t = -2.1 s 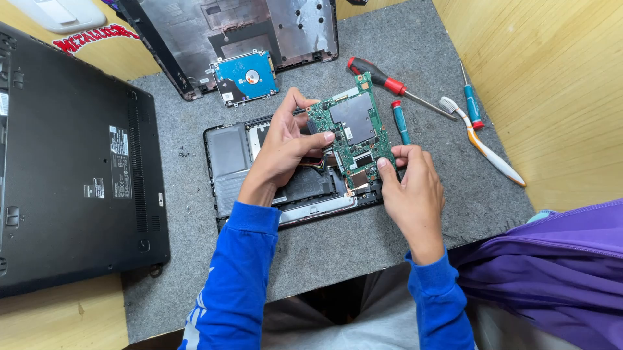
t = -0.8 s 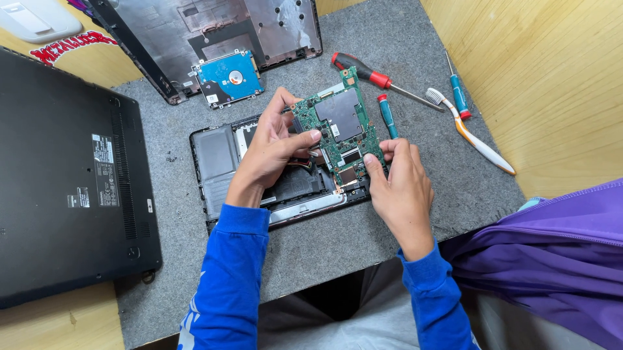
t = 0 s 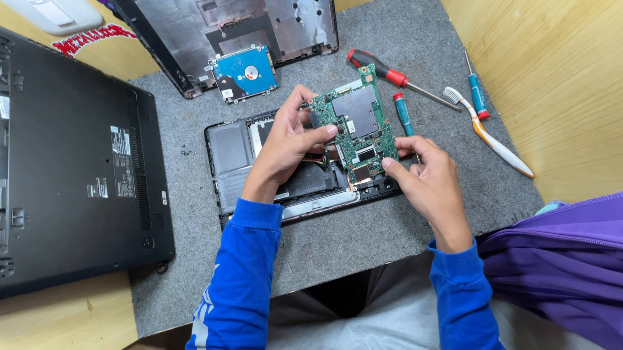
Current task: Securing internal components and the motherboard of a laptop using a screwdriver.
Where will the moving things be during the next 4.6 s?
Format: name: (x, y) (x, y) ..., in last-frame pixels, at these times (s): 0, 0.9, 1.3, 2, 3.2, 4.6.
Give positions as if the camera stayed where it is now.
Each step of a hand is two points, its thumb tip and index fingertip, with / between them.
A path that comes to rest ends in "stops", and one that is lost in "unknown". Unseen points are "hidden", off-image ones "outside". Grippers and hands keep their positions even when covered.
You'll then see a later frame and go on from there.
right hand: (389, 162)/(393, 145) (385, 164)/(391, 168) (386, 162)/(390, 164) (384, 158)/(394, 142) (388, 159)/(393, 148) (385, 164)/(395, 157)

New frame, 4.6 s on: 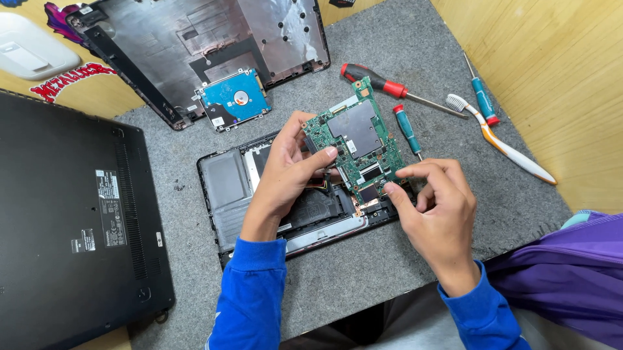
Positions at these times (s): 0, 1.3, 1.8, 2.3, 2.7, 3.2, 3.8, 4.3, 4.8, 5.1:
left hand: (336, 150)/(329, 128) (337, 151)/(330, 129) (337, 155)/(324, 141) (345, 157)/(334, 146) (345, 153)/(340, 137) (341, 145)/(338, 129) (331, 141)/(320, 107) (330, 146)/(321, 115) (330, 147)/(319, 118) (333, 149)/(320, 121)
right hand: (391, 183)/(402, 174) (396, 180)/(399, 172) (394, 179)/(397, 169) (392, 179)/(401, 181) (393, 177)/(406, 186) (402, 162)/(402, 157) (399, 152)/(393, 134) (396, 159)/(390, 143) (394, 165)/(392, 134) (393, 165)/(389, 142)

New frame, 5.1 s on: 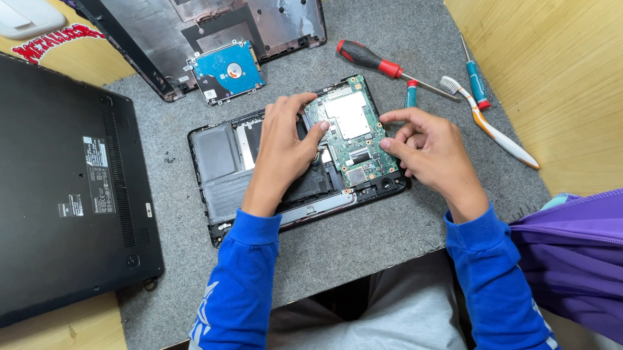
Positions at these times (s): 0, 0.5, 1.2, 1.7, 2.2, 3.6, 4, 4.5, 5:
teal precision screwdriver with red cap: (412, 97) (412, 97) (412, 97) (405, 114) (374, 71) (367, 76) (370, 76) (369, 73) (377, 69)
left hand: (326, 127)/(314, 98) (329, 128)/(317, 100) (339, 142)/(318, 102) (316, 132)/(313, 107) (289, 126)/(291, 127) (271, 112)/(276, 112) (248, 104)/(253, 102) (147, 220)/(130, 180) (181, 234)/(186, 199)
right hand: (384, 145)/(382, 122) (386, 157)/(380, 124) (390, 158)/(382, 134) (400, 113)/(414, 92) (389, 44)/(383, 44) (385, 39)/(392, 47) (389, 37)/(396, 46) (388, 37)/(394, 45) (387, 37)/(388, 37)

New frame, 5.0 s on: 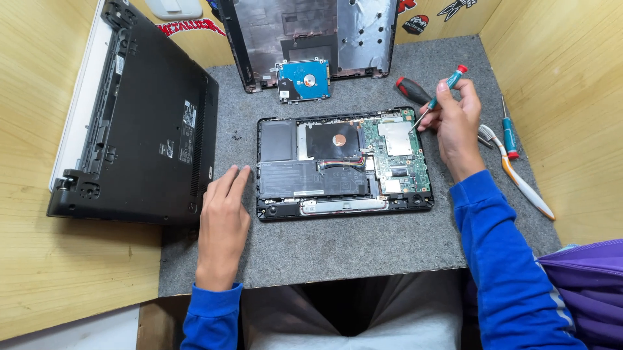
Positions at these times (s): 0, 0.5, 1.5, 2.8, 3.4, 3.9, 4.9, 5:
teal precision screwdriver with red cap: (437, 99) (433, 100) (437, 92) (444, 96) (471, 86) (446, 93) stops
left hand: (232, 199)/(247, 170) (231, 170)/(238, 147) (230, 141)/(237, 143) (286, 97)/(283, 110) (398, 115)/(411, 104) (392, 116)/(411, 104) (398, 112)/(409, 104) (400, 114)/(408, 104)
right hand: (442, 82)/(442, 83) (435, 83)/(440, 89) (442, 75)/(442, 76) (450, 79)/(454, 84) (483, 76)/(491, 69) (453, 84)/(465, 75) (429, 92)/(457, 84) (430, 92)/(459, 83)

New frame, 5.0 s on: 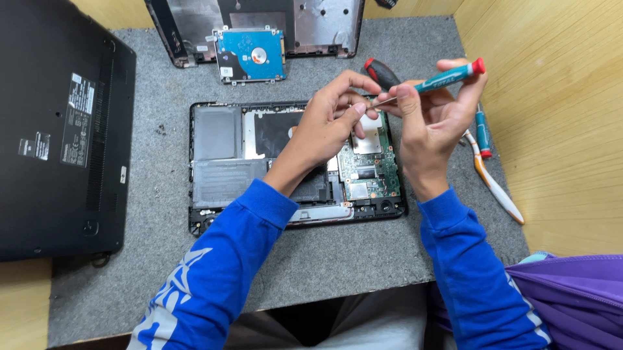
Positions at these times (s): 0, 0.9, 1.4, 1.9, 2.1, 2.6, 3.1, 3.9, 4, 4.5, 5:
teal precision screwdriver with red cap: (426, 86) (445, 113) (436, 115) (429, 115) (423, 115) (425, 114) (429, 112) (418, 112) (414, 112) (421, 115) (431, 116)
tiny screw: (368, 108) (395, 145) (392, 146) hidden hidden hidden hidden hidden hidden hidden hidden
left hand: (366, 106)/(376, 94) (385, 150)/(381, 139) (383, 152)/(378, 142) (394, 145)/(397, 137) (406, 135)/(397, 143) (401, 142)/(408, 145) (406, 139)/(407, 144) (404, 141)/(392, 144) (401, 140)/(393, 148) (400, 141)/(416, 125) (404, 140)/(399, 149)
right hand: (404, 81)/(438, 72) (420, 112)/(452, 103) (412, 114)/(445, 107) (399, 115)/(440, 104) (393, 118)/(426, 121) (400, 118)/(435, 105) (408, 116)/(424, 109) (419, 118)/(409, 96) (407, 128)/(406, 99) (408, 120)/(422, 90) (416, 123)/(414, 101)

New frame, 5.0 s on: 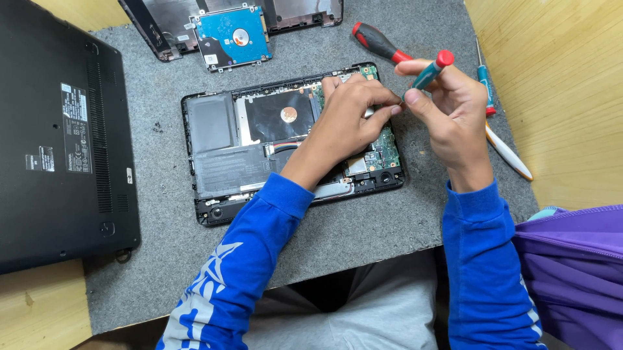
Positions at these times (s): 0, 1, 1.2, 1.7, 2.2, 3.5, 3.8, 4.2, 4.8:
teal precision screwdriver with red cap: (422, 81) (406, 79) (424, 79) (419, 74) (442, 68) (432, 75) (420, 82) (422, 86) (416, 93)
left hand: (398, 108)/(394, 118) (395, 112)/(395, 115) (396, 114)/(394, 112) (387, 112)/(395, 115) (151, 131)/(149, 118) (298, 88)/(308, 89) (352, 102)/(346, 95) (355, 98)/(352, 99) (348, 88)/(353, 116)
right hand: (407, 90)/(403, 67) (396, 88)/(401, 68) (386, 91)/(401, 79) (393, 86)/(428, 88) (417, 62)/(443, 63) (423, 66)/(439, 65) (413, 73)/(428, 68) (422, 77)/(439, 73) (408, 86)/(431, 82)

